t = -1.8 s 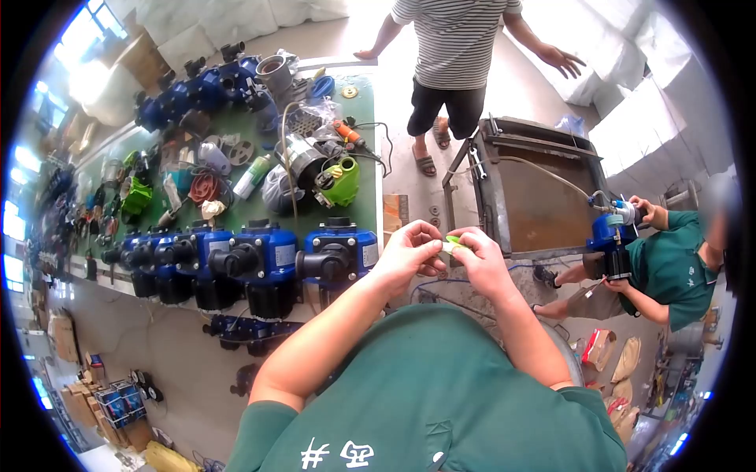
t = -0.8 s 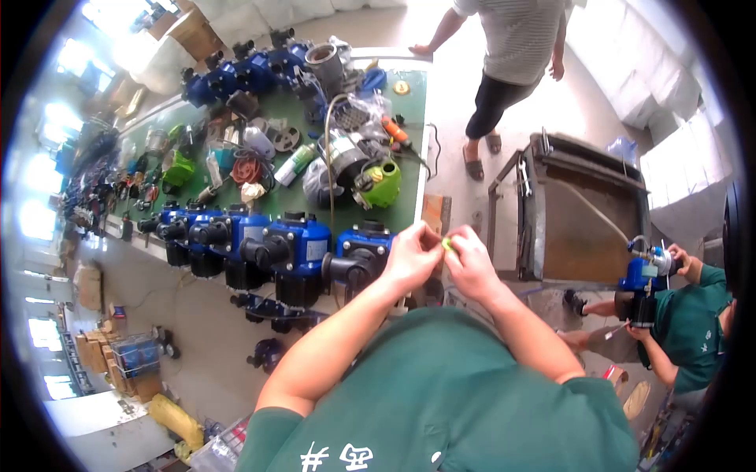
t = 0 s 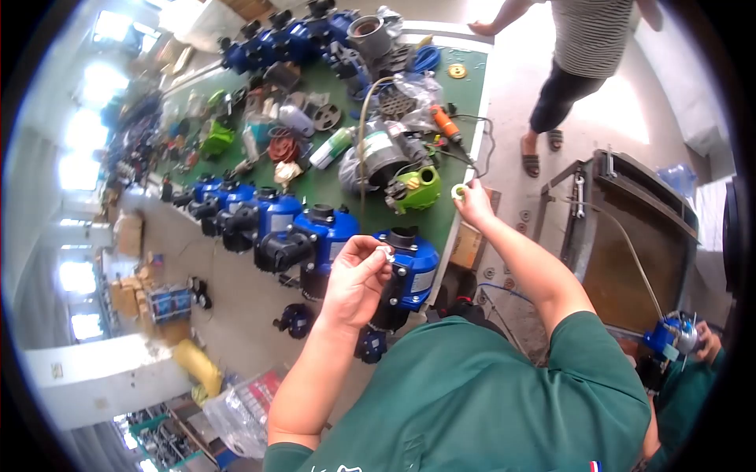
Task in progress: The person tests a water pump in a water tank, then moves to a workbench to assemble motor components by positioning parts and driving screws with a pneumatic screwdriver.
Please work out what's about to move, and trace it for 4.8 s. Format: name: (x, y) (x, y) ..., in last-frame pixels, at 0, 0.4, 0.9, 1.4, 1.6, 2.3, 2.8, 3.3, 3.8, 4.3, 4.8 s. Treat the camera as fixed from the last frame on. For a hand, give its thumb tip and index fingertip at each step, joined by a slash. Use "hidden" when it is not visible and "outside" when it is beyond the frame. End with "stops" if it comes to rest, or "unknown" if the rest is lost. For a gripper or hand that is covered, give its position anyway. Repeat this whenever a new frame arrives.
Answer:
green thread seal tape roll: (458, 191) (445, 174) stops
small threaded metal plug: (389, 254) (382, 259) (356, 289) (328, 348) (327, 362) (337, 322) (337, 351) (337, 381) (472, 405) (569, 405) (624, 410)
orange pneumatic screwdriver with air hose: (446, 124) (446, 124) (446, 124) (445, 121) (446, 114) (384, 217) (262, 309) (427, 394) outside (608, 466) (638, 439)
left hand: (381, 252)/(376, 243) (380, 260)/(373, 242) (348, 272)/(358, 274) (325, 344)/(324, 338) (325, 357)/(326, 352) (335, 318)/(325, 279) (317, 298)/(324, 296) (339, 377)/(345, 376) (482, 402)/(495, 398) (571, 405)/(579, 399) (627, 408)/(628, 406)
right hand: (455, 200)/(459, 192) (447, 187)/(445, 174) (473, 150)/(474, 141) (445, 135)/(450, 119) (446, 125)/(449, 123) (403, 179)/(378, 174) (256, 274)/(263, 268) (481, 367)/(441, 362) outside (617, 461)/(623, 455) (642, 430)/(647, 423)

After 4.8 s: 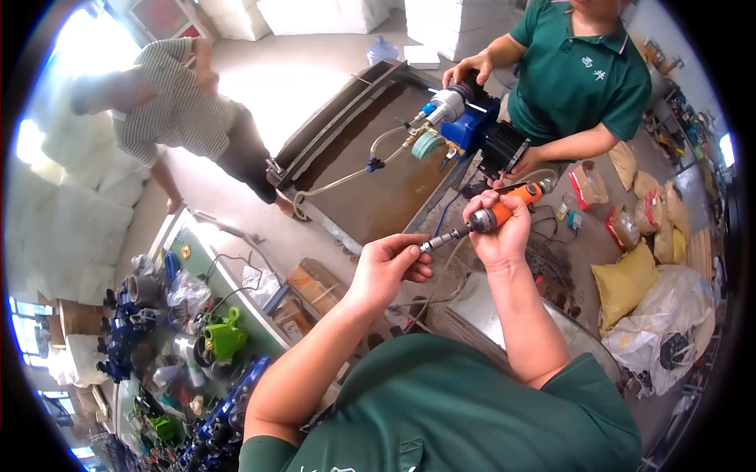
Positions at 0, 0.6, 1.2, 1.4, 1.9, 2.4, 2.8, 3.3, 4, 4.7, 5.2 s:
small threaded metal plug: (425, 247) (461, 190) hidden hidden hidden hidden hidden hidden hidden hidden hidden
orange pneumatic screwdriver with air hose: (506, 208) (544, 184) (556, 110) (545, 100) (533, 93) (520, 74) (497, 59) (489, 65) (478, 75) (489, 63) (490, 62)
left hand: (417, 246)/(427, 238) (458, 200)/(463, 184) (482, 99)/(498, 101) (479, 101)/(494, 98) (478, 100)/(481, 94) (475, 85)/(488, 83) (425, 126)/(407, 113) (431, 129)/(420, 123) (432, 129)/(422, 126) (434, 129)/(420, 132) (433, 129)/(426, 138)
right hand: (502, 197)/(498, 185) (542, 170)/(543, 163) (546, 97)/(555, 100) (529, 90)/(540, 90) (516, 85)/(524, 81) (500, 74)/(504, 71) (481, 66)/(481, 62) (469, 62)/(471, 61) (472, 63)/(475, 63) stops

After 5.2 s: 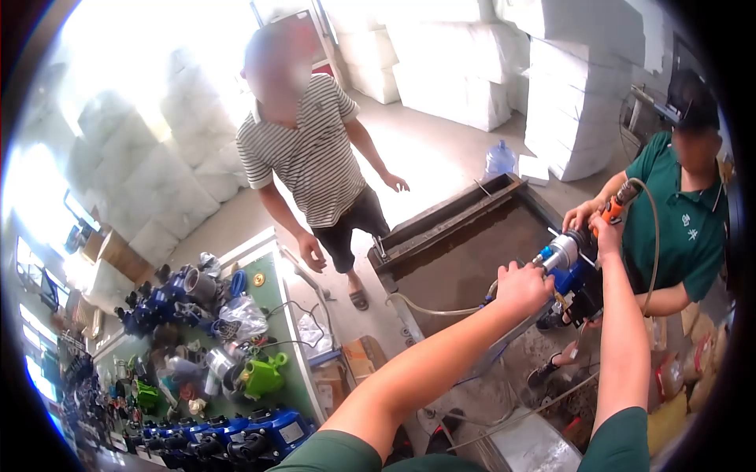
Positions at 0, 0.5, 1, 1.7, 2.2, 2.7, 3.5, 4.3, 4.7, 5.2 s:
orange pneumatic screwdriver with air hose: (610, 215) (612, 212) (610, 209) (609, 215) (610, 214) (606, 211) (611, 216) (632, 228) (526, 301) (361, 421)
left hand: (548, 279)/(537, 283) (548, 283)/(540, 283) (549, 282)/(540, 281) (546, 279)/(540, 281) (546, 280)/(538, 283) (545, 278)/(539, 281) (546, 279)/(539, 283) (537, 271)/(533, 261) (423, 342)/(428, 332) (340, 460)/(336, 436)
right hand: (595, 216)/(598, 212) (597, 215)/(598, 215) (592, 216)/(595, 215) (591, 216)/(594, 223) (590, 217)/(592, 221) (591, 215)/(591, 214) (597, 218)/(598, 218) (617, 220)/(623, 202) (507, 319)/(507, 281) (333, 440)/(323, 416)

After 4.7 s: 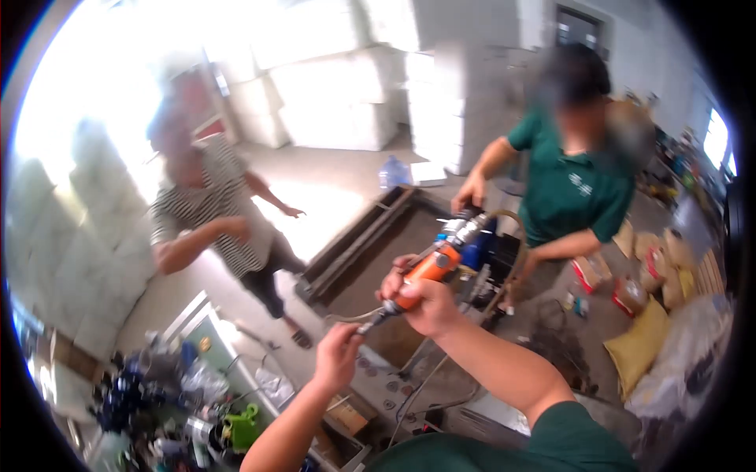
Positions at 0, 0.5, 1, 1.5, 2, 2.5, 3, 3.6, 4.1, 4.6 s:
orange pneumatic screwdriver with air hose: (425, 275) (334, 414) (311, 462) outside outside outside (238, 464) (250, 461) stops
left hand: (358, 337)/(360, 328) (338, 462)/(323, 442) outside/(307, 471) outside outside outside outside outside/(247, 471) stops
right hand: (409, 291)/(399, 264) (320, 439)/(303, 421) outside/(286, 466) outside outside/(268, 461) (321, 438)/(303, 439) (362, 403)/(362, 401) (383, 372)/(384, 368) (399, 379)/(402, 377) (399, 379)/(403, 378)

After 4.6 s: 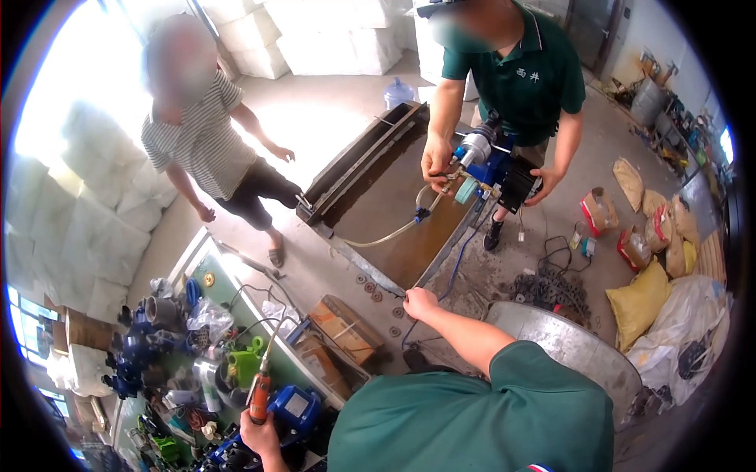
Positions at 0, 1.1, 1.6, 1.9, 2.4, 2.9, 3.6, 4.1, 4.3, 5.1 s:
orange pneumatic screwdriver with air hose: (259, 399) (284, 468) outside outside outside (221, 433) (254, 403) stops
left hand: (270, 415)/(255, 413) outside outside outside outside (241, 441)/(234, 440) (265, 416)/(249, 414) stops
right hand: (406, 302)/(410, 301) (319, 375)/(315, 372) (296, 444)/(296, 441) (276, 454)/(274, 451) (276, 437)/(275, 430) (320, 375)/(321, 364) (384, 286)/(382, 277) stops

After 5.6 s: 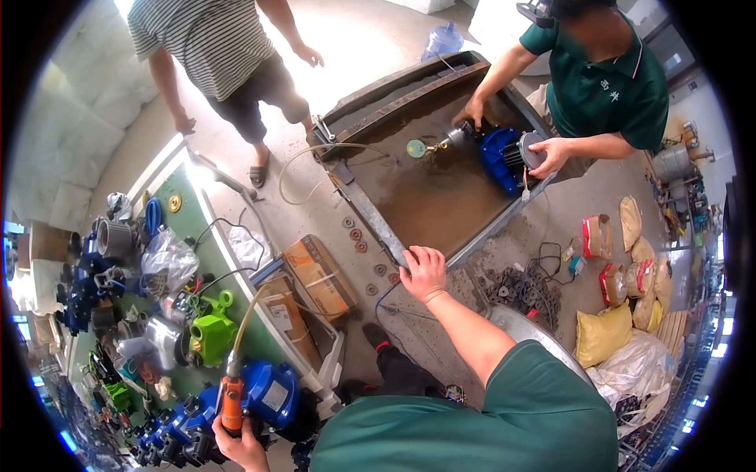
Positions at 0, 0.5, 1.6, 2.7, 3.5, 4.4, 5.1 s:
orange pneumatic screwdriver with air hose: (233, 405) (233, 405) (233, 405) (231, 410) outside (581, 302) (642, 172)
left hand: (243, 422)/(224, 417) (243, 422)/(225, 417) (243, 422)/(225, 417) (248, 426)/(226, 423) outside (238, 415)/(229, 412) (231, 412)/(225, 411)

